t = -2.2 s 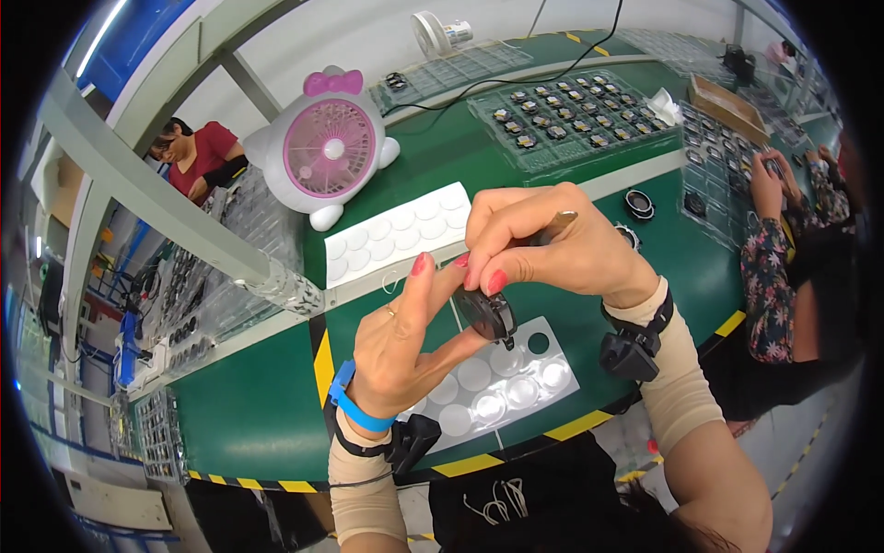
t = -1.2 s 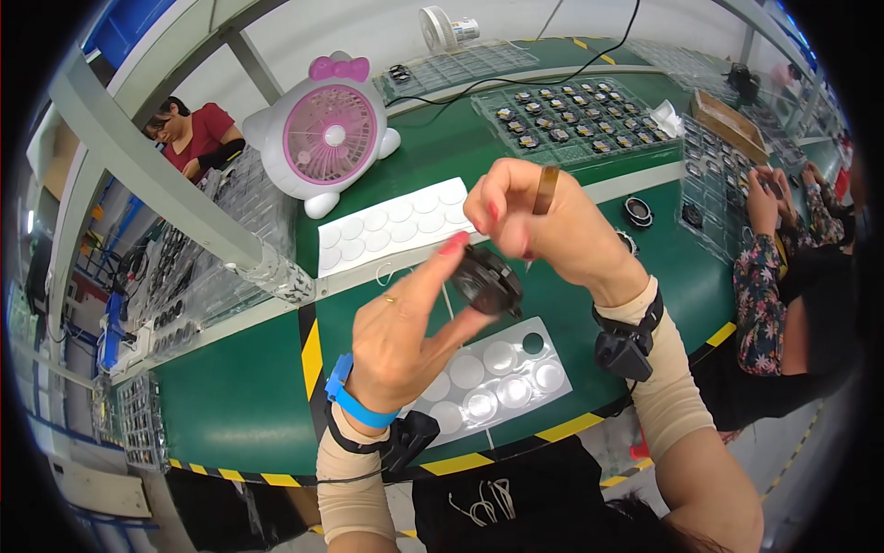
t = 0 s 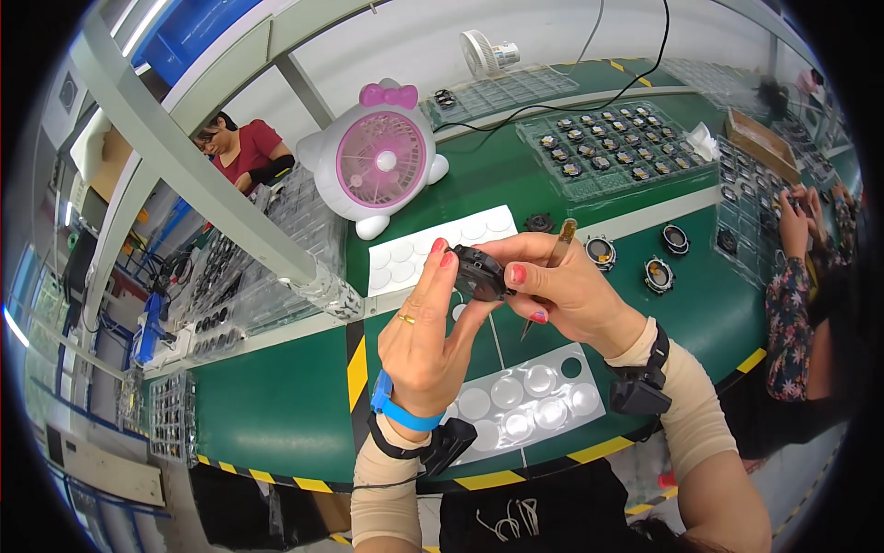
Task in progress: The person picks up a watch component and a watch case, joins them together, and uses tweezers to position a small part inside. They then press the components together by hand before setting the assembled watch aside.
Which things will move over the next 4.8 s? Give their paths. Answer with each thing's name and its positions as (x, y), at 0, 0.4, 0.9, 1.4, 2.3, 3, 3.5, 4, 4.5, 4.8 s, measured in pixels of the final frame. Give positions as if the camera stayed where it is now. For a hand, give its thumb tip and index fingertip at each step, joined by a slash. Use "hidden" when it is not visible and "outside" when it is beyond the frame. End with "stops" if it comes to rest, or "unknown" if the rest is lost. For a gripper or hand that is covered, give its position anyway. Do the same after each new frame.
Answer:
black watch case: (479, 272) (478, 272) (478, 273) (477, 280) (476, 288) (529, 321) (543, 337) (508, 293) (492, 287) (490, 284)
metal tweezers: (550, 270) (550, 272) (552, 271) (559, 266) (575, 267) (590, 251) (597, 254) (567, 252) stops
left hand: (484, 295)/(449, 251) (483, 294)/(450, 249) (481, 296)/(450, 249) (485, 301)/(446, 257) (487, 315)/(448, 262) (519, 333)/(481, 275) (535, 350)/(511, 290) (508, 318)/(486, 267) (491, 306)/(466, 262) (492, 304)/(466, 259)
right hand: (506, 269)/(474, 252) (507, 266)/(476, 250) (504, 266)/(474, 253) (501, 277)/(472, 260) (504, 299)/(477, 263) (526, 293)/(505, 266) (540, 319)/(524, 294) (522, 301)/(490, 247) (511, 314)/(479, 252) (508, 302)/(479, 254)

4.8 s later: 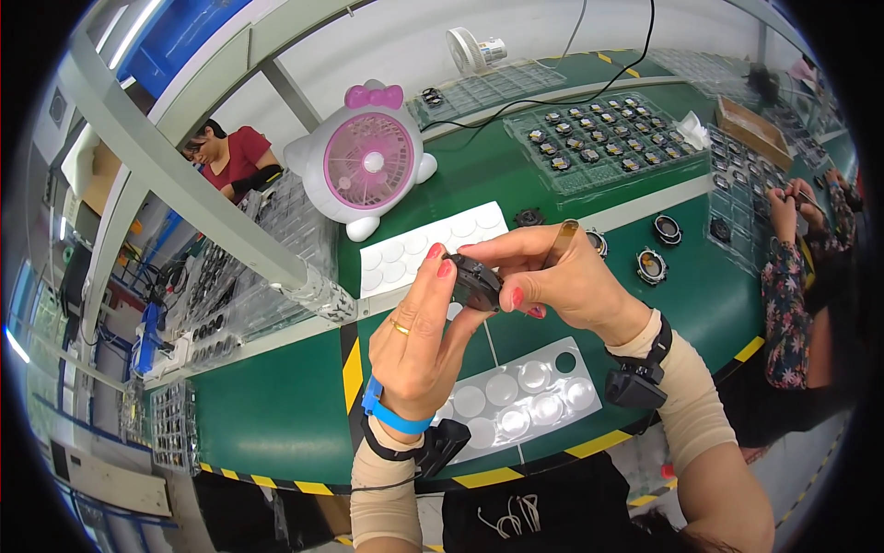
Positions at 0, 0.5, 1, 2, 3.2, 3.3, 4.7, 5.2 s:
metal tweezers: (557, 250) (547, 260) (544, 265) (548, 271) (549, 274) (549, 274) (542, 295) (553, 299)
right hand: (493, 300)/(463, 253) (493, 274)/(462, 255) (494, 259)/(462, 252) (491, 273)/(462, 259) (481, 301)/(459, 268) (481, 301)/(459, 268) (488, 289)/(472, 243) (491, 293)/(472, 246)

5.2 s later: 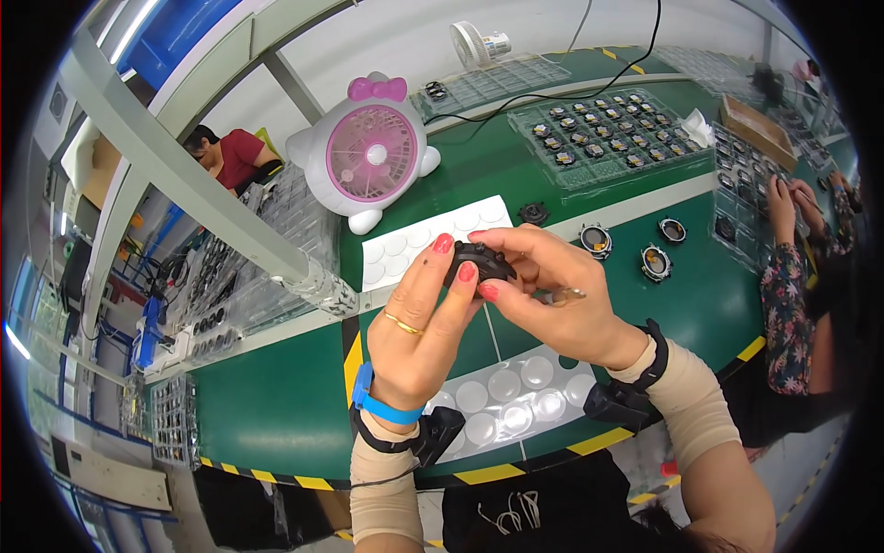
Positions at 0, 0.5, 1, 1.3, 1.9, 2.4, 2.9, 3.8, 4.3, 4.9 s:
black watch case: (481, 264) (483, 275) (483, 291) (488, 287) (489, 252) (485, 261) (479, 256) (566, 291) (582, 286) (480, 329)
metal tweezers: (559, 294) (560, 286) (555, 297) (549, 302) (561, 231) (552, 249) (553, 259) (616, 302) (570, 308) (503, 315)
left hand: (472, 290)/(472, 257) (471, 297)/(465, 260) (472, 295)/(471, 268) (469, 291)/(462, 262) (472, 277)/(503, 260) (479, 280)/(497, 270) (465, 271)/(496, 267) (518, 368)/(531, 358) (529, 354)/(542, 339) (472, 326)/(494, 327)
right hand: (496, 287)/(477, 239) (492, 296)/(481, 261) (486, 314)/(483, 280) (484, 306)/(480, 271) (498, 259)/(485, 227) (491, 266)/(477, 231) (499, 266)/(490, 225) (561, 311)/(571, 291) (570, 291)/(584, 268) (486, 325)/(483, 311)

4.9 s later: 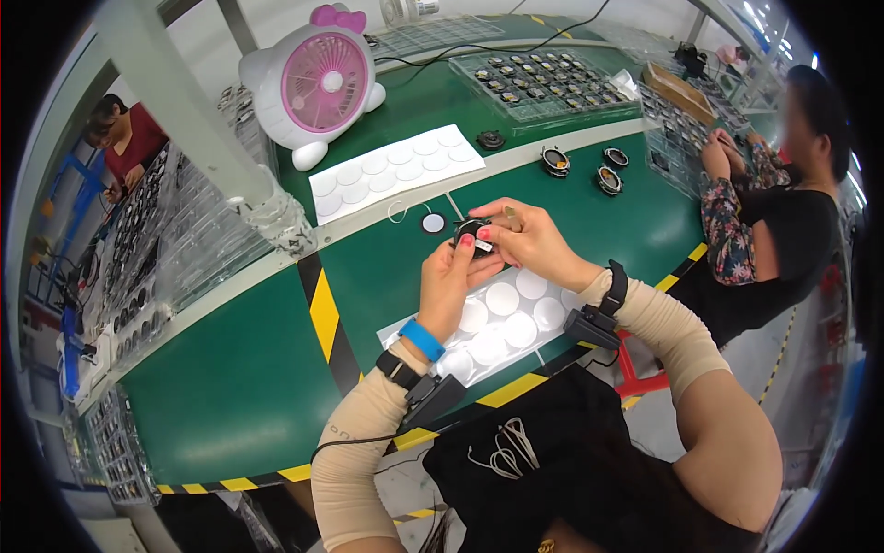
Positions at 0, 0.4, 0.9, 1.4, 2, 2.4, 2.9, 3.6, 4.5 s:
metal tweezers: (500, 218) (490, 228) (650, 132) (651, 134) (563, 164) (568, 163) (537, 221) (503, 242) (506, 244)
round watch component with orange ribbon: (554, 159) (554, 159) (554, 159) (554, 159) (556, 160) (553, 162) (504, 185) (457, 229) (477, 236)
thin white gasket ring: hidden hidden hidden hidden hidden hidden (497, 187) (454, 232) (472, 240)
left hand: (466, 236)/(483, 238) (463, 241)/(472, 237) (475, 253)/(481, 241) (481, 258)/(489, 248) (481, 259)/(492, 248) (477, 250)/(487, 239) (446, 226)/(479, 225) (428, 217)/(457, 208) (485, 263)/(466, 212)
right hand: (484, 231)/(477, 218) (487, 226)/(482, 201) (653, 140)/(658, 140) (656, 138)/(659, 140) (556, 174)/(561, 156) (558, 166)/(563, 160) (521, 205)/(520, 195) (491, 242)/(482, 229) (492, 248)/(473, 241)

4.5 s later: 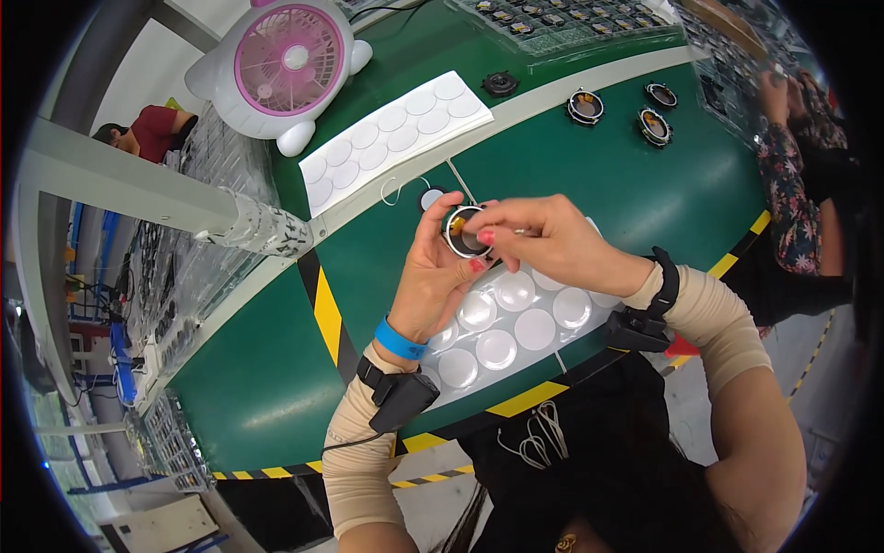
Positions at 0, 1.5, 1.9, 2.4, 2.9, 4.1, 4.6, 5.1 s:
metal tweezers: (511, 232) (591, 232) (561, 202) (530, 245) (569, 256) (554, 197) (480, 262) (499, 168)
round watch component with orange ribbon: (468, 231) (461, 222) (461, 218) (446, 212) (438, 220) (443, 223) (457, 233) (424, 200)
thin white gasket ring: (468, 231) (456, 226) (457, 222) (442, 216) (433, 224) (445, 221) (460, 227) (469, 176)
left hand: (485, 261)/(460, 192) (467, 252)/(441, 184) (472, 249)/(442, 182) (414, 221)/(428, 179) (382, 235)/(418, 186) (393, 213)/(438, 181) (427, 215)/(458, 188) (366, 201)/(406, 175)
right hand: (493, 240)/(469, 232) (551, 194)/(519, 177) (572, 227)/(547, 197) (509, 260)/(502, 236) (528, 273)/(520, 258) (523, 189)/(500, 171) (483, 246)/(479, 244) (506, 166)/(503, 153)

